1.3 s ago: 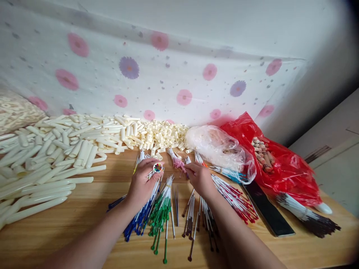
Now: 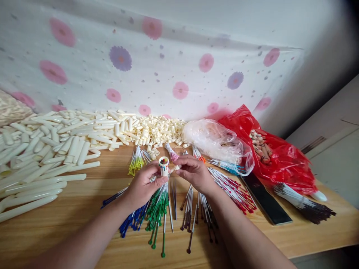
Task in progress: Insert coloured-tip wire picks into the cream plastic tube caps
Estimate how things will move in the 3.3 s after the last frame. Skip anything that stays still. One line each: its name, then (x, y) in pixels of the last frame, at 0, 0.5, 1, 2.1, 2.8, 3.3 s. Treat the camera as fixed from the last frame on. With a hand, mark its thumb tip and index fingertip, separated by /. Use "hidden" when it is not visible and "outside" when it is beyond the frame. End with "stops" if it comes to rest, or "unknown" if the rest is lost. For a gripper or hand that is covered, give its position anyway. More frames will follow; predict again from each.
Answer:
cream plastic tube filled with coloured-tip picks: (164, 167) (166, 174) (168, 176) (170, 179) (172, 181) (170, 181)
small cream plastic cap: (176, 168) (195, 169) (185, 176) (181, 170) (182, 162) (177, 158)
left hand: (167, 176)/(170, 174) (168, 175)/(172, 173) (168, 175)/(173, 174) (170, 183)/(167, 190) (177, 181)/(174, 191) (174, 178)/(175, 185)
right hand: (175, 173)/(174, 165) (196, 172)/(200, 161) (178, 183)/(178, 170) (185, 167)/(183, 171) (182, 171)/(181, 159) (181, 171)/(179, 152)

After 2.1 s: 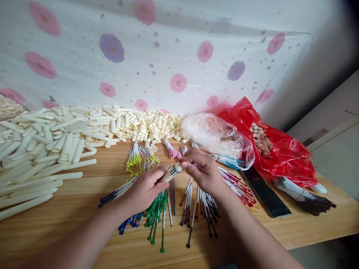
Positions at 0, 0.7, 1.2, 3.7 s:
small cream plastic cap: (178, 167) (179, 158) (174, 154) hidden
left hand: (168, 180)/(164, 187) (175, 179)/(172, 188) (171, 175)/(173, 182) (154, 161)/(155, 161)
right hand: (182, 163)/(180, 168) (179, 168)/(179, 155) (178, 167)/(176, 148) (217, 141)/(218, 138)

